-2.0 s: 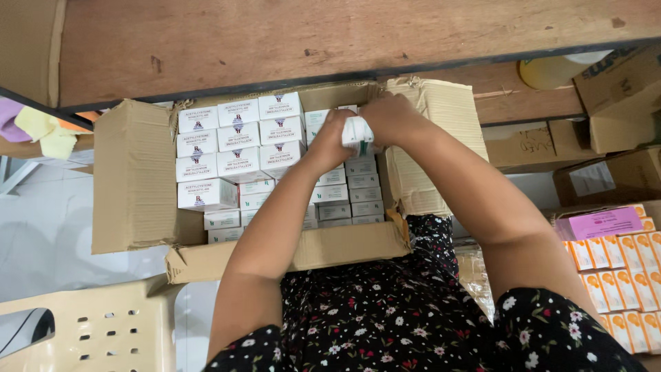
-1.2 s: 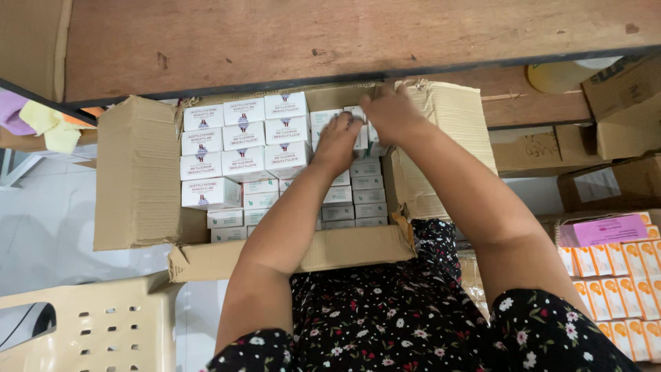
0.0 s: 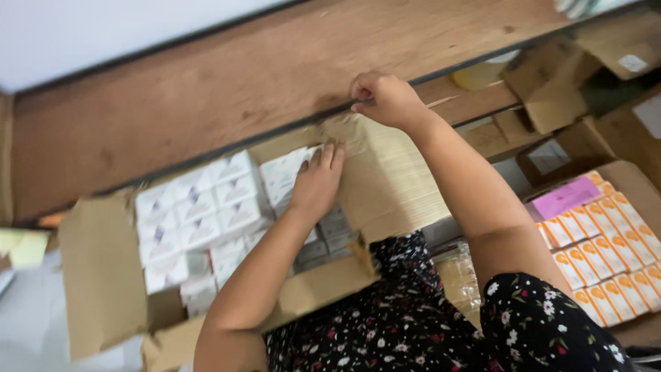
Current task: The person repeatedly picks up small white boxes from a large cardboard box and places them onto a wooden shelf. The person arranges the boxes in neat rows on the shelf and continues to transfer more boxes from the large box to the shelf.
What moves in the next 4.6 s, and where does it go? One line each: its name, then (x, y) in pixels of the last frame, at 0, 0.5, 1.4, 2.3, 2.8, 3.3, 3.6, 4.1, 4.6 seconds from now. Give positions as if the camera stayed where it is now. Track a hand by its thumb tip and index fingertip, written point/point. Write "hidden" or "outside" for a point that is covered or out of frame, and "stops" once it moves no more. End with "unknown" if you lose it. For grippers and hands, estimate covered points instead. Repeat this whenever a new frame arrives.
second bunch of small white-and-green boxes: hidden outside outside (301, 196) (309, 201) (302, 197) (298, 196) (311, 199) (310, 194)
left hand: (336, 177)/(339, 147) (377, 128)/(377, 89) (385, 125)/(384, 89) (322, 222)/(293, 161) (316, 227)/(304, 179) (305, 228)/(297, 185) (296, 218)/(296, 181) (294, 220)/(300, 183) (297, 219)/(305, 185)
right hand: (356, 109)/(359, 95) (470, 4)/outside outside (313, 218)/(293, 181) (331, 206)/(307, 185) (321, 205)/(312, 183) (316, 205)/(311, 181) (321, 205)/(320, 180) (329, 197)/(320, 181)

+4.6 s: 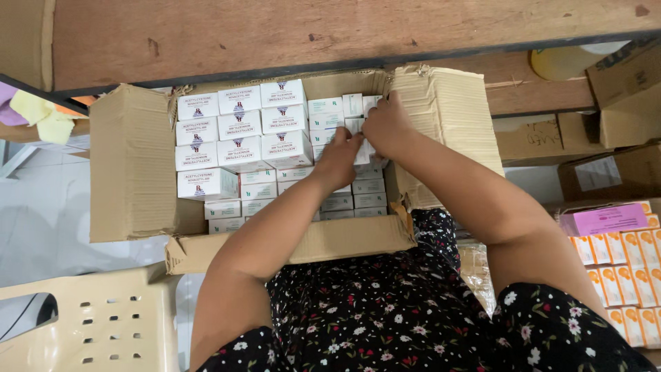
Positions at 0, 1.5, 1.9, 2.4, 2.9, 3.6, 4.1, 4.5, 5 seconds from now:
left hand: (344, 169)/(360, 136) (372, 165)/(374, 123) (369, 156)/(372, 126) (527, 52)/(549, 36) outside outside outside outside outside
right hand: (382, 155)/(377, 136) (381, 100)/(377, 92) (427, 81)/(433, 59) outside outside outside outside outside outside

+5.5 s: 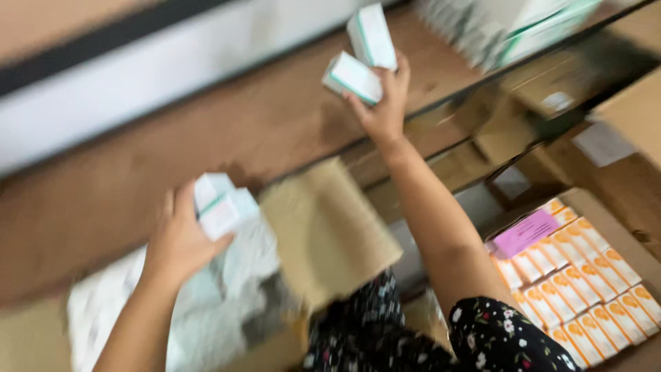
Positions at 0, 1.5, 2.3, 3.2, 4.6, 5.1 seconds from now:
pair of small white-and-green boxes: (362, 62) (230, 245) (266, 269) (265, 273) (254, 306) (252, 309)
stack of small white-and-green boxes: (224, 207) (191, 237) (200, 234) (227, 249) (206, 258) (211, 259)
left hand: (233, 235)/(196, 179) (205, 266)/(142, 245) (208, 267)/(140, 245) (208, 292)/(218, 247) (190, 296)/(190, 245) (190, 302)/(188, 245)
right hand: (349, 97)/(374, 74) (246, 252)/(239, 223) (296, 270)/(287, 262) (283, 287)/(294, 254) (263, 282)/(276, 268) (247, 283)/(265, 253)

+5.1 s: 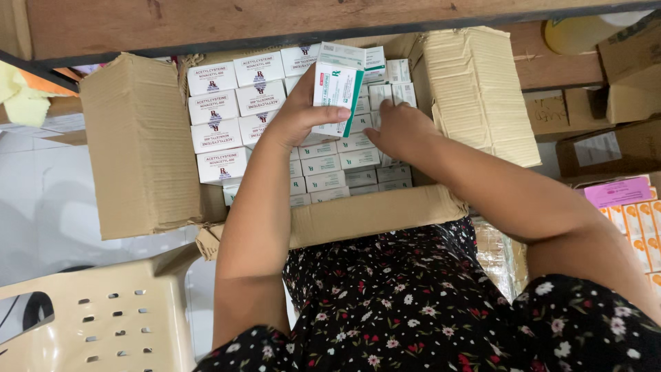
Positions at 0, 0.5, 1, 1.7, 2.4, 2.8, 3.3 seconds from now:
pair of small white-and-green boxes: (388, 153) (388, 149) (393, 129) (406, 149) (406, 149) (406, 149) hidden
stack of small white-and-green boxes: (338, 91) (343, 91) (345, 86) (314, 59) (371, 90) (388, 99) (402, 142)
left hand: (343, 115)/(334, 59) (351, 118)/(339, 58) (353, 119)/(341, 57) (327, 71)/(306, 37) (362, 122)/(350, 79) (389, 135)/(363, 63) (379, 193)/(375, 111)
right hand: (367, 132)/(390, 112) (398, 167)/(400, 154) (393, 161)/(390, 161) (371, 94)/(369, 54) (388, 87)/(394, 44) (413, 87)/(412, 43) (411, 172)/(395, 93)

